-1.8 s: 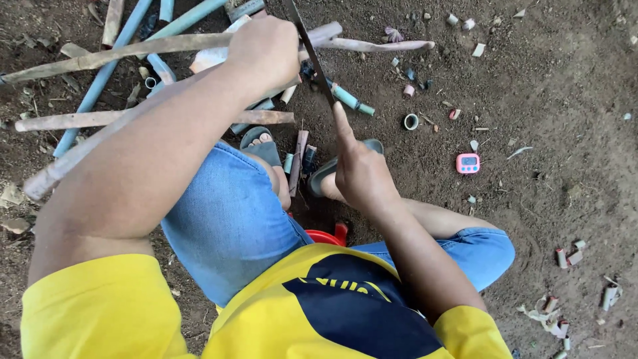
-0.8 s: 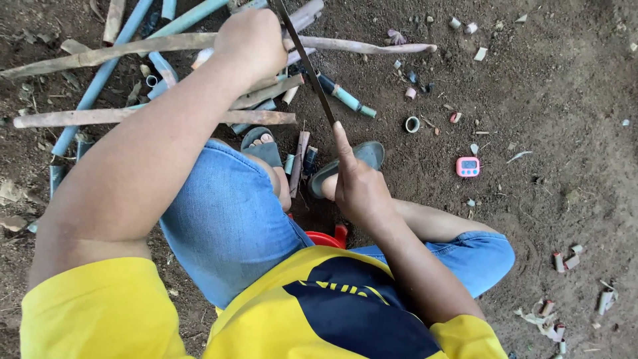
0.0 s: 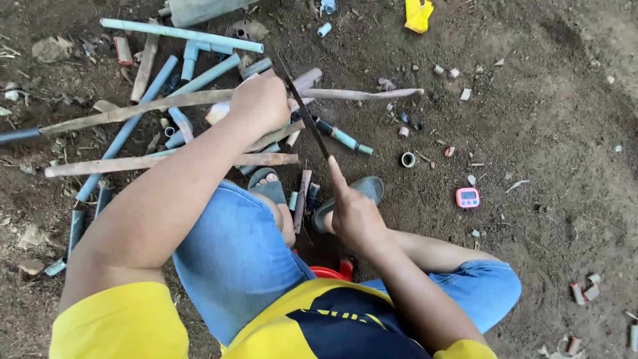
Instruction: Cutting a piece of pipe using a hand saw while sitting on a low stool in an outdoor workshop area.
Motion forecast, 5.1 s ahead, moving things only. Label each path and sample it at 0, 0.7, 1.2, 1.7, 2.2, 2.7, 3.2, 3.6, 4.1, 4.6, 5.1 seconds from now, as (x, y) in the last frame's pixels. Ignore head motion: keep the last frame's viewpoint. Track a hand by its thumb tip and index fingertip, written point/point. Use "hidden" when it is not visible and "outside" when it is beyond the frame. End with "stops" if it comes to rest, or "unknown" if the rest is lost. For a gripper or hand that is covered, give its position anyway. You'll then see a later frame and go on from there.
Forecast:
hand saw: (312, 126) (316, 126) (322, 123) (316, 115) (286, 134) (250, 109) (290, 103) (306, 133) (311, 136) (303, 124) (306, 130)
pinkish-grey pipe: (217, 145) (203, 149) (203, 149) (206, 135) (199, 148) (176, 148) (208, 130) (209, 145) (200, 141) (186, 150) (201, 136)
left hand: (295, 105)/(275, 110) (301, 124)/(287, 113) (303, 115)/(292, 113) (296, 98)/(285, 100) (233, 129)/(226, 130) (220, 132)/(210, 119) (257, 103)/(263, 87) (264, 106)/(256, 126) (270, 95)/(262, 119) (281, 109)/(272, 123) (270, 96)/(259, 111)
right hand: (339, 203)/(332, 159) (343, 200)/(333, 155) (345, 193)/(338, 149) (347, 192)/(341, 146) (306, 179)/(305, 149) (291, 169)/(287, 135) (337, 179)/(331, 149) (349, 179)/(335, 160) (357, 197)/(347, 177) (346, 184)/(336, 162) (346, 191)/(335, 169)

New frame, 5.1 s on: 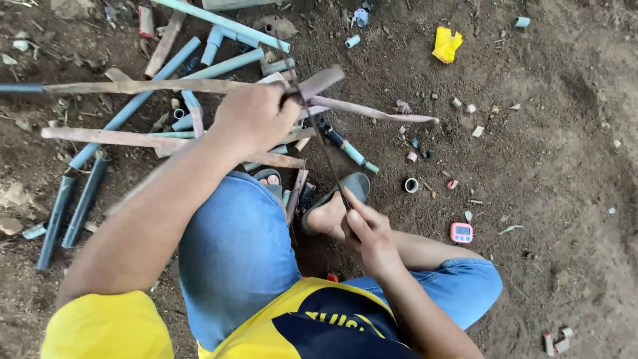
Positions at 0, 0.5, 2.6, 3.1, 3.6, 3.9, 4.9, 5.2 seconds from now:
hand saw: (323, 145) (325, 144) (347, 182) (338, 154) (336, 139) (330, 137) (323, 126) (324, 120)
left hand: (297, 108)/(281, 119) (302, 114)/(284, 121) (266, 173)/(259, 176) unknown
right hand: (352, 214)/(345, 190) (350, 211)/(345, 187) (356, 199)/(352, 172) (352, 198)/(349, 171) (352, 194)/(348, 166) (351, 199)/(347, 171) (348, 195)/(335, 179) (350, 194)/(332, 209)

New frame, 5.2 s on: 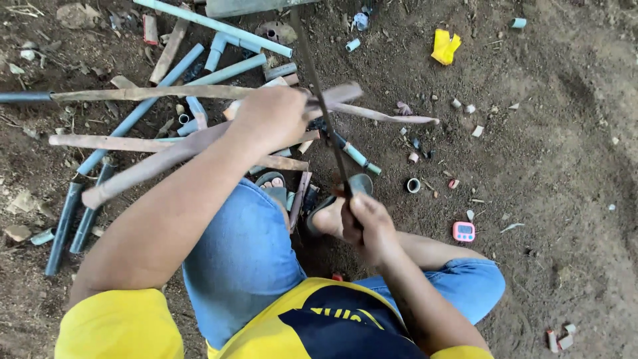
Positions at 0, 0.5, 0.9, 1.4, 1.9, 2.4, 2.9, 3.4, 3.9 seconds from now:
hand saw: (328, 125) (332, 151) (338, 149) (342, 127) (330, 131) (324, 139) (331, 130) (329, 117) (322, 136)
pinkish-grey pipe: (214, 137) (214, 145) (223, 141) (226, 142) (213, 140) (210, 142) (215, 138) (217, 138) (210, 142)
left hand: (300, 127)/(291, 126) (300, 130)/(291, 133) (304, 135)/(298, 137) (317, 128)/(307, 137) (303, 125)/(295, 125) (293, 124)/(284, 123) (301, 124)/(294, 125) (303, 128)/(296, 126) (294, 124)/(287, 123)
right hand: (354, 197)/(337, 212) (350, 205)/(336, 206) (353, 196)/(337, 190) (355, 186)/(352, 198) (351, 184)/(345, 160) (348, 193)/(343, 170) (348, 180)/(344, 157) (349, 180)/(344, 155) (347, 193)/(342, 170)

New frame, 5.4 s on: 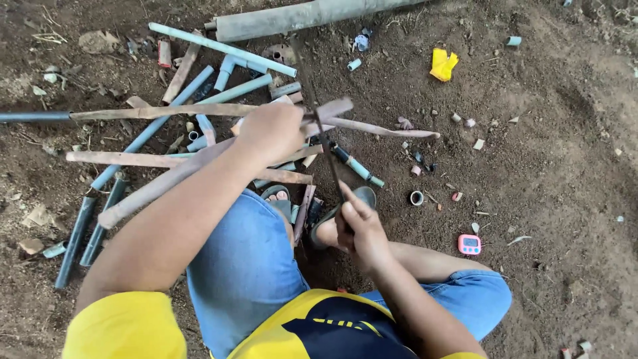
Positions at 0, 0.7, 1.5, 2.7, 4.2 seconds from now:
hand saw: (325, 142) (333, 146) (334, 152) (329, 151) (330, 135)
right hand: (348, 203)/(343, 179) (351, 196)/(346, 173) (350, 199)/(333, 189) (345, 198)/(330, 186) (347, 201)/(330, 192)

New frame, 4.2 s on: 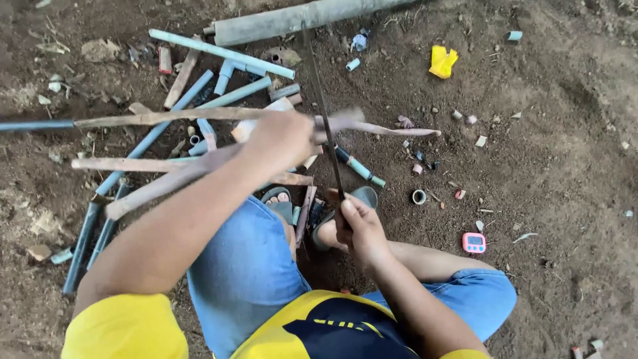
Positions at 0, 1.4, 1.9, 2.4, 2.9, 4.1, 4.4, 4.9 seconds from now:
pinkish-grey pipe: (229, 156) (220, 153) (215, 157) (214, 161) (209, 157) (221, 156) (219, 158) (212, 154)
left hand: (307, 144)/(299, 143) (303, 140)/(295, 139) (296, 141)/(292, 140) (301, 143)/(296, 141) (300, 137)/(288, 137) (299, 137)/(292, 140) (299, 143)/(294, 143) (295, 137)/(289, 136)
right hand: (346, 200)/(330, 192) (345, 191)/(338, 168) (345, 193)/(340, 172) (342, 177)/(337, 159) (339, 177)/(333, 158) stops

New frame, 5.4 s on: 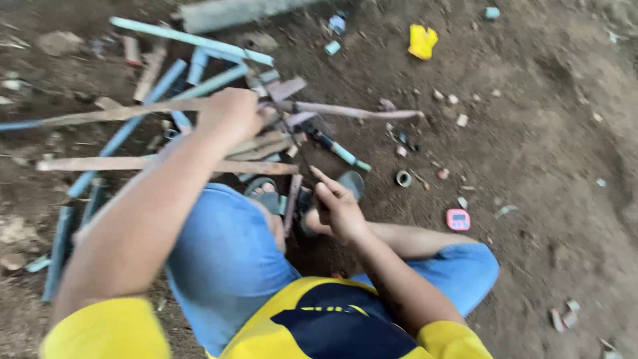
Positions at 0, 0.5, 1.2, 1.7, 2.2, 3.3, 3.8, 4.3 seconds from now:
hand saw: (292, 135) (298, 136) (299, 140) (305, 122) (304, 136) (307, 119) (301, 129) (301, 126)
pinkish-grey pipe: (184, 143) (194, 143) (196, 139) (198, 148) (188, 146) (195, 155) (188, 150) (185, 152)
left hand: (268, 115)/(253, 118) (280, 123)/(253, 129) (274, 121)/(250, 124) (280, 130)/(269, 138) (277, 129)/(268, 129) (286, 133)/(279, 134) (277, 129)/(270, 128) (273, 127)/(268, 127)
right hand: (320, 185)/(316, 167) (318, 176)/(311, 157) (318, 179)/(311, 159) (323, 167)/(315, 150) (325, 179)/(319, 160) (329, 170)/(323, 150) (325, 178)/(319, 158) (326, 177)/(320, 157)

